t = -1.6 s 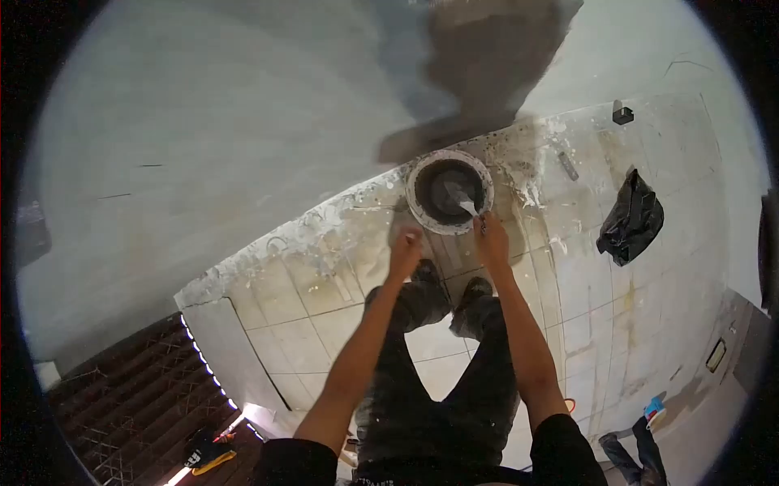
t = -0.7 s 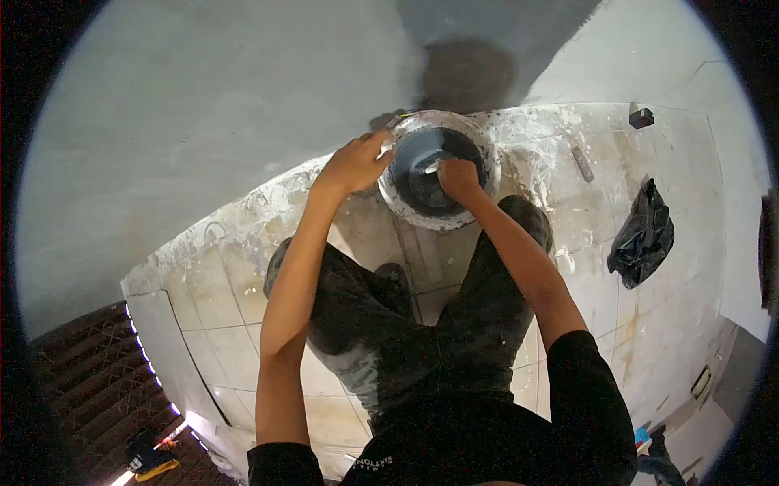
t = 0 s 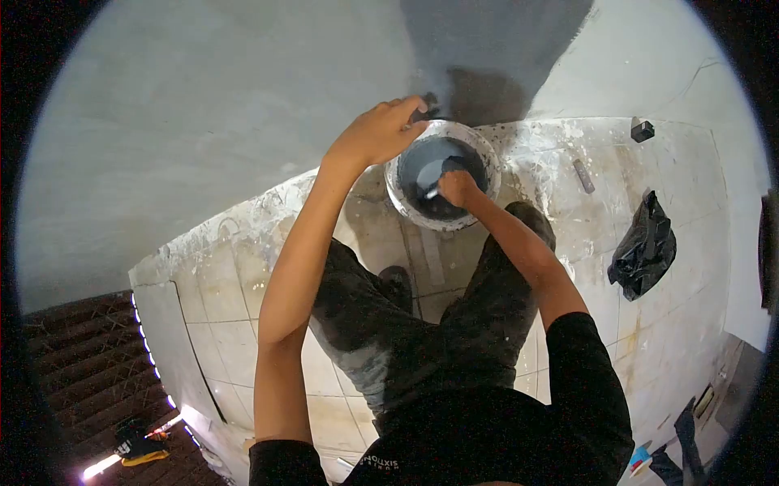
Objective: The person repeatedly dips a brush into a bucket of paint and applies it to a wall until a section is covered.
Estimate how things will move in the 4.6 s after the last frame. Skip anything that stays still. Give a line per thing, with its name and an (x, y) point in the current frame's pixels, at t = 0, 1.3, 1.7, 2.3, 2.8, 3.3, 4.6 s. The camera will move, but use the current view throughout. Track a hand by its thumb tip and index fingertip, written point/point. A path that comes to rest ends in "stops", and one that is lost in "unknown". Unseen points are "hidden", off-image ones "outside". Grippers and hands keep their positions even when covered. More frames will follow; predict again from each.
left hand: (424, 124)/(420, 110) (392, 17)/(379, 18) (385, 17)/(372, 19) (377, 22)/(366, 27) (383, 27)/(370, 30) (411, 34)/(395, 27) (434, 39)/(415, 28)

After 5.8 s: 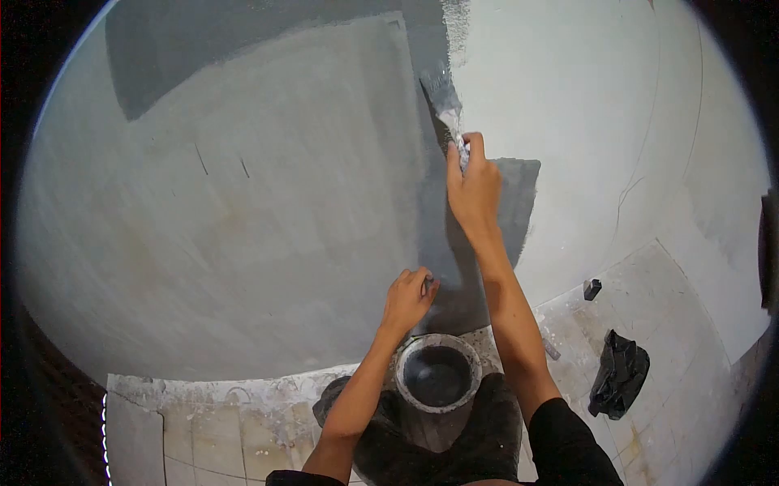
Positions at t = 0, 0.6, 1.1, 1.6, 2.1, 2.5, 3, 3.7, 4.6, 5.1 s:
white-handled paintbrush: (450, 117) (443, 97) (448, 81) (448, 68) (453, 131) (442, 62) (439, 65) (454, 154) (449, 173) (449, 204)
right hand: (452, 146)/(461, 142) (446, 132)/(456, 128) (450, 103)/(457, 110) (454, 87)/(447, 103) (461, 153)/(453, 167) (451, 79)/(445, 94) (446, 81)/(443, 96) (461, 170)/(453, 188) (456, 194)/(452, 206) (454, 224)/(453, 239)

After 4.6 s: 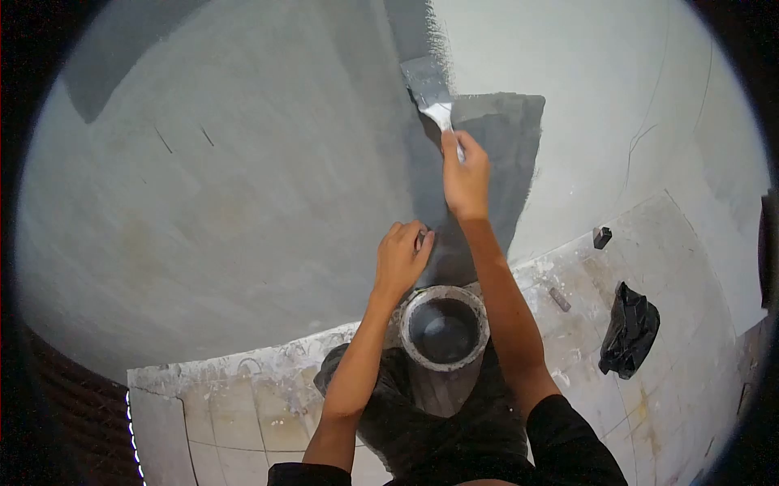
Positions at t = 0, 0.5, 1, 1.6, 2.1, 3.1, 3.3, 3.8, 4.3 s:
white-handled paintbrush: (437, 111) (440, 146) (446, 134) (442, 130) (447, 145) (446, 182) (452, 180) (456, 195) (450, 214)
right hand: (447, 133)/(444, 148) (448, 168)/(448, 185) (450, 161)/(451, 168) (447, 154)/(447, 164) (451, 167)/(453, 176) (450, 200)/(452, 220) (456, 199)/(455, 221) (460, 212)/(455, 233) (455, 227)/(454, 244)

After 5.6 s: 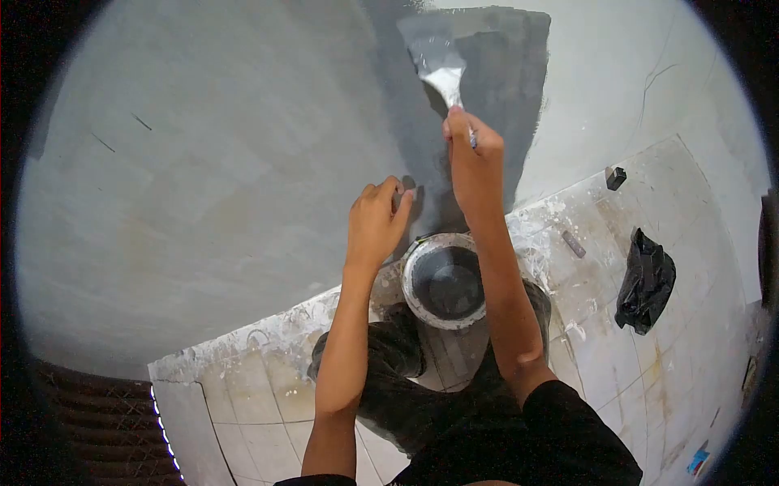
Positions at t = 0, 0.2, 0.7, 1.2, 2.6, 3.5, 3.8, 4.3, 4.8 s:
white-handled paintbrush: (444, 79) (446, 183) (434, 112) (460, 236) (441, 188) (449, 219) (437, 170) (436, 171) (437, 163)
right hand: (453, 114)/(447, 145) (454, 200)/(455, 217) (445, 140)/(443, 165) (462, 240)/(464, 253) (449, 206)/(448, 221) (454, 230)/(453, 249) (446, 187)/(444, 209) (442, 193)/(441, 214) (446, 183)/(442, 208)

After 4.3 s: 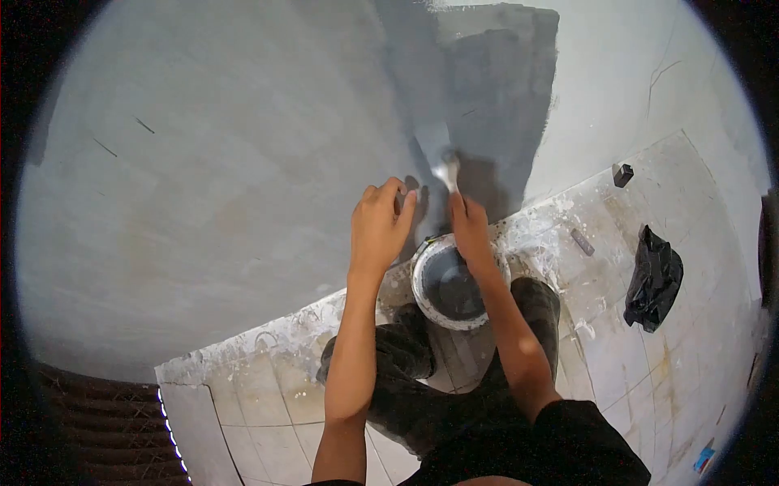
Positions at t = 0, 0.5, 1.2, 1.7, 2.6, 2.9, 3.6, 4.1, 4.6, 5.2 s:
white-handled paintbrush: (447, 171) (448, 163) (468, 267) (459, 285) (460, 273) (465, 277) (478, 288) (507, 242) outside hidden
left hand: (415, 195)/(403, 194) (418, 193)/(406, 193) (416, 210)/(403, 204) (435, 241)/(423, 227) (437, 236)/(427, 226) (443, 229)/(432, 220) (399, 201)/(387, 205) (389, 158)/(380, 156) outside outside
right hand: (454, 193)/(452, 214) (458, 183)/(454, 208) (475, 277)/(476, 293) (466, 293)/(471, 287) (464, 283)/(470, 282) (460, 297)/(463, 297) (497, 293)/(488, 305) (521, 261)/(504, 274) (526, 0)/(514, 14) unknown

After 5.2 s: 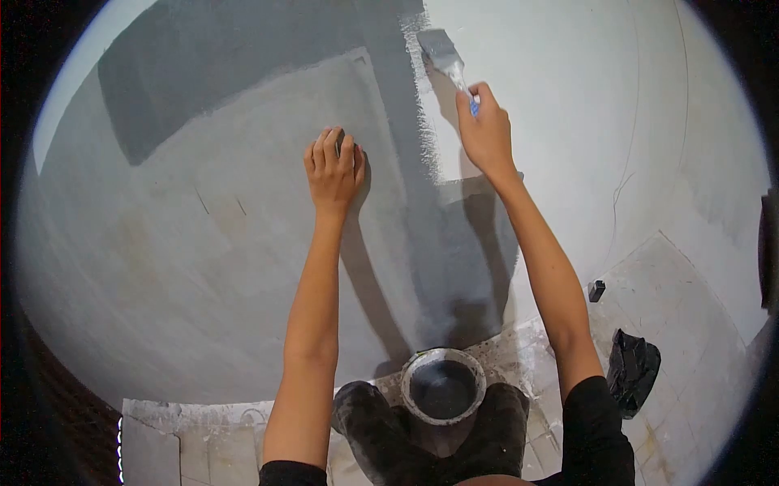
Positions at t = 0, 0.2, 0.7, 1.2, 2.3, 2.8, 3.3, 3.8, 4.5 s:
white-handled paintbrush: (453, 70) (438, 47) (433, 51) (436, 53) (435, 51) (434, 55) (437, 68) (447, 106) (445, 97)
right hand: (459, 93)/(467, 100) (442, 66)/(453, 71) (438, 66)/(451, 72) (438, 69)/(450, 73) (435, 66)/(447, 73) (437, 74)/(448, 80) (443, 90)/(451, 95) (449, 128)/(454, 134) (447, 125)/(452, 132)

